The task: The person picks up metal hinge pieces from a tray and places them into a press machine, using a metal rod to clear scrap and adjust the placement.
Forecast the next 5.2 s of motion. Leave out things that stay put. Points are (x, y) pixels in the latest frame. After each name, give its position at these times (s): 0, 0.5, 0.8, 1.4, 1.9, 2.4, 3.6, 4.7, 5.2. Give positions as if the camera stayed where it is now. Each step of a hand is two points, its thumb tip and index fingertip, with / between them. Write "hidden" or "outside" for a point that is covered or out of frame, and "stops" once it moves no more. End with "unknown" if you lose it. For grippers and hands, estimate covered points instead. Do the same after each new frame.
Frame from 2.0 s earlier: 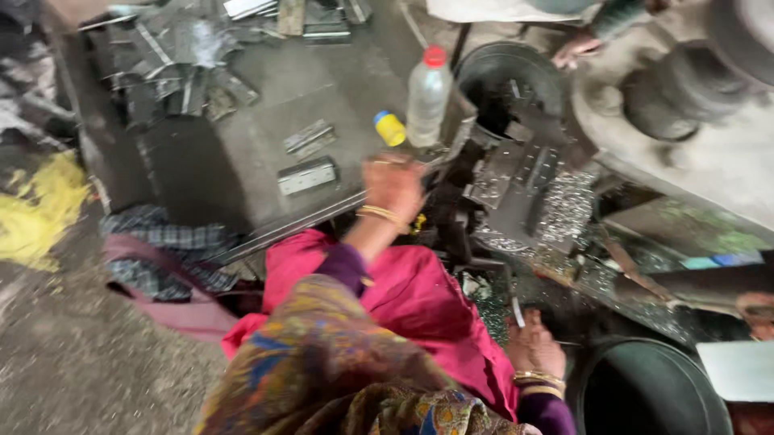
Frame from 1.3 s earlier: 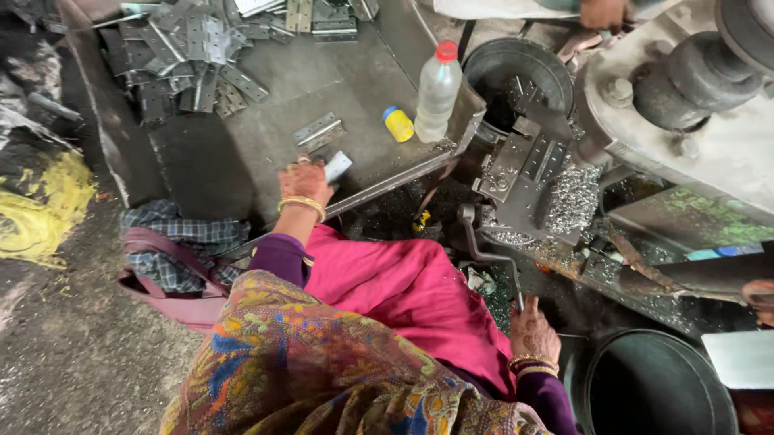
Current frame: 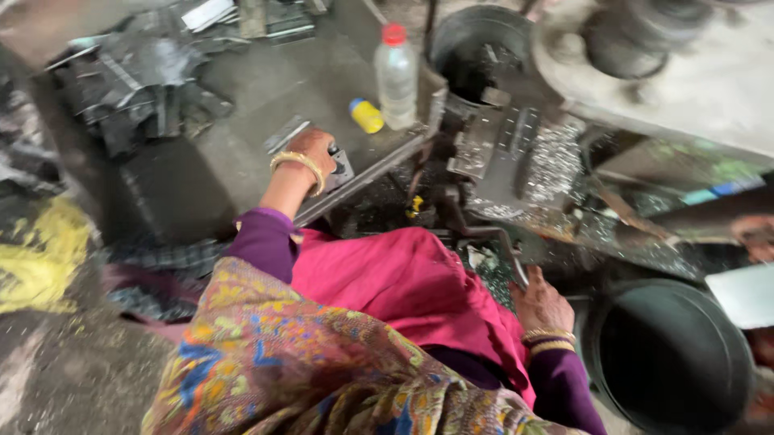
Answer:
bent metal lever rod: (513, 259) (511, 257) (510, 258) (501, 271) (495, 271) (499, 261) (513, 243) (495, 260) hidden
steel hinge with holes: hidden (500, 166) (503, 155) (510, 148) (505, 144) (504, 134) (503, 183) (502, 148) (505, 132)
left hand: (332, 160)/(330, 151) (494, 198)/(499, 183) (495, 184)/(493, 174) (492, 187)/(496, 171) (490, 186)/(489, 178) (490, 166)/(492, 155) (491, 196)/(491, 187) (490, 176)/(488, 169) (495, 168)/(495, 155)
right hand: (510, 284)/(533, 265) (513, 284)/(527, 271) (514, 285)/(529, 286) (498, 297)/(509, 289) (494, 297)/(508, 296) (498, 296)/(512, 296) (518, 270)/(538, 249) (497, 297)/(510, 296) (497, 297)/(505, 298)

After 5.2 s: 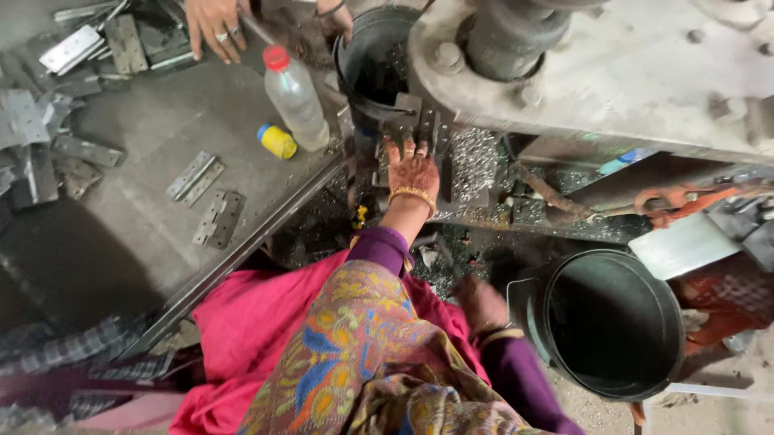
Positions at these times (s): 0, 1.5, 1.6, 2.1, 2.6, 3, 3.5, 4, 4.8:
steel hinge with holes: (195, 178) (184, 177) (186, 181) (242, 180) (289, 209) stops
steel hinge with holes: (219, 219) (219, 219) (219, 219) (225, 196) (231, 177) (231, 184) (243, 188) (256, 191) (258, 203)
steel hinge with holes: (428, 133) (444, 159) (444, 159) (444, 159) (444, 159) (444, 159) (444, 159) (444, 159) (441, 186)
left hand: (426, 170)/(426, 156) (222, 186)/(201, 177) (219, 191)/(201, 179) (261, 184)/(248, 175) (263, 195)/(248, 171) (243, 206)/(227, 176) (228, 208)/(205, 194) (260, 216)/(264, 195) (430, 206)/(427, 193)
right hand: (457, 292)/(465, 292) (487, 246)/(498, 239) (486, 243)/(498, 241) (483, 247)/(495, 240) (484, 244)/(497, 236) (480, 243)/(493, 239) stops

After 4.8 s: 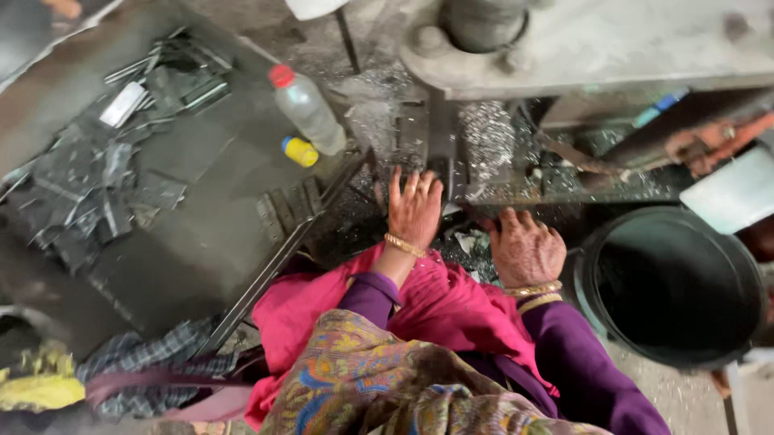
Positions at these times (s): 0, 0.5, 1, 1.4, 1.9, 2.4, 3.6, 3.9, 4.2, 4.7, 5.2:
bent metal lever rod: (478, 220) (473, 220) (468, 219) (460, 236) (463, 237) (461, 245) (471, 243) (471, 240) (473, 239) (470, 244) (471, 233)
steel hinge with holes: (276, 214) (292, 204) (422, 166) (416, 165) (420, 158) (426, 144) (431, 158) (436, 166) (440, 173) (430, 156) (431, 137)
steel hinge with holes: (443, 173) (221, 175) stops
left hand: (438, 195)/(433, 182) (314, 215)/(293, 188) (421, 179)/(412, 176) (419, 204)/(409, 182) (428, 172)/(419, 158) (427, 178)/(426, 163) (451, 201)/(434, 174) (459, 172)/(454, 163) (439, 192)/(436, 184) (433, 197)/(432, 186) (434, 179)/(430, 175)
right hand: (490, 226)/(506, 221) (488, 226)/(501, 223) (474, 234)/(490, 220) (474, 257)/(478, 235) (481, 259)/(488, 234) (478, 271)/(490, 264) (484, 268)/(493, 242) (475, 262)/(488, 240) (482, 261)/(489, 242) (480, 266)/(492, 259) (479, 268)/(492, 263)

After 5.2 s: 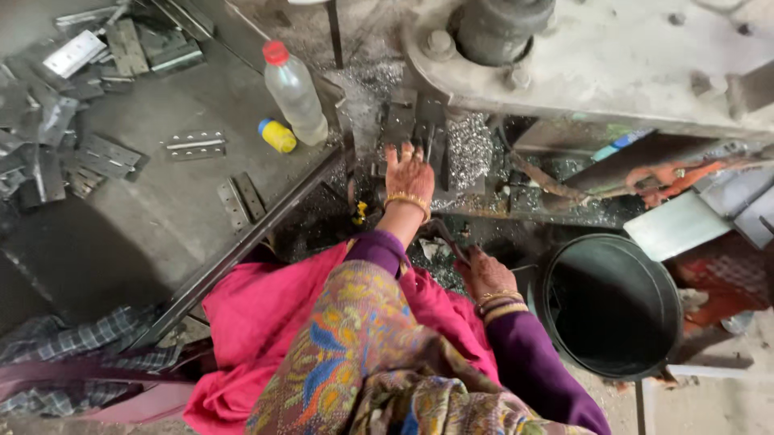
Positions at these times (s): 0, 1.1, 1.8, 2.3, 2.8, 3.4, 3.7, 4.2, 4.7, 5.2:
bent metal lever rod: (450, 240) (445, 248) (454, 246) (454, 250) (454, 253) (454, 244) (448, 249) (449, 267) (456, 246) (451, 248)
steel hinge with holes: (424, 140) (419, 160) hidden hidden hidden hidden hidden hidden hidden hidden
steel hinge with holes: hidden hidden (228, 204) (241, 195) (428, 168) (420, 141) (419, 143) (425, 126) (434, 169) (429, 185)
left hand: (422, 182)/(418, 178) (439, 197)/(418, 177) (272, 209)/(237, 201) (233, 208)/(222, 191) (437, 189)/(433, 173) (419, 189)/(419, 166) (420, 174)/(417, 162) (423, 158)/(425, 145) (436, 200)/(438, 177) (421, 203)/(423, 190)
right hand: (455, 275)/(466, 271) (456, 279)/(470, 252) (458, 271)/(472, 255) (454, 277)/(467, 255) (463, 274)/(470, 255) (457, 285)/(468, 279) (455, 284)/(465, 278) (457, 282)/(469, 274) (459, 270)/(473, 256) (463, 273)/(475, 263)

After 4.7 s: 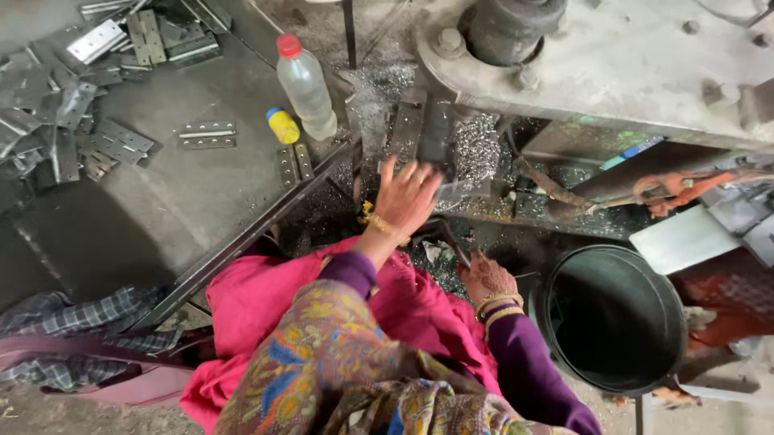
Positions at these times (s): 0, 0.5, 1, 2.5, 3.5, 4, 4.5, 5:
small yellow jar with blue lid: (283, 126) (283, 126) (283, 126) (283, 126) (259, 110) (202, 99) stops
bent metal lever rod: (455, 245) (449, 248) (447, 251) (452, 250) (493, 236) (464, 227) (451, 217) (447, 242)
steel hinge with holes: (435, 167) (430, 183) (425, 162) (426, 155) (293, 147) stops
steel hinge with holes: (122, 141) (122, 141) (122, 141) (122, 141) (149, 175) (160, 190) (427, 172) (430, 156)
left hand: (436, 199)/(439, 176) (421, 201)/(423, 188) (420, 198)/(415, 188) (436, 191)/(431, 169) (189, 128)/(189, 141) (178, 191)/(177, 191) (415, 171)/(412, 151) (422, 185)/(417, 179)
right hand: (457, 270)/(471, 256) (460, 273)/(473, 263) (453, 274)/(466, 265) (462, 273)/(477, 265) (483, 234)/(496, 212) (470, 239)/(482, 220) (464, 238)/(476, 225) (457, 278)/(469, 264)

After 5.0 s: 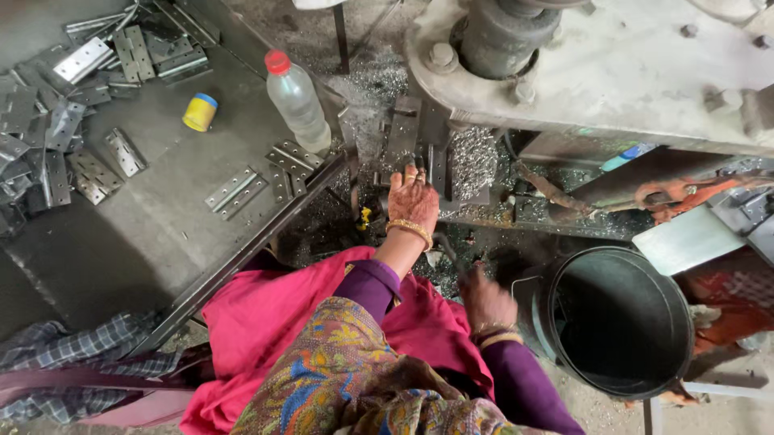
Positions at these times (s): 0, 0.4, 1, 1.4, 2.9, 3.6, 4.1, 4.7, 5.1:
small yellow jar with blue lid: (201, 111) (201, 111) (201, 111) (201, 111) (201, 111) (201, 111) (201, 111) (238, 136) (384, 241)
bent metal lever rod: (450, 251) (450, 263) (451, 258) (455, 261) (448, 268) (451, 276) (453, 253) (459, 247) (487, 253)
steel hinge with holes: (431, 169) (424, 154) (425, 136) (431, 135) (427, 148) (425, 136) (362, 149) hidden hidden
left hand: (424, 195)/(419, 189) (427, 187)/(423, 178) (424, 174)/(425, 163) (440, 177)/(432, 162) (429, 178)/(429, 163) (429, 176)/(431, 159) (405, 182)/(407, 160) (236, 155)/(222, 137) (368, 261)/(353, 219)
right hand: (461, 288)/(473, 273) (460, 299)/(472, 286) (460, 296)/(470, 290) (460, 290)/(473, 282) (454, 291)/(462, 286) (462, 299)/(467, 285) (458, 266)/(474, 242) (468, 254)/(491, 240) (390, 253)/(397, 233)

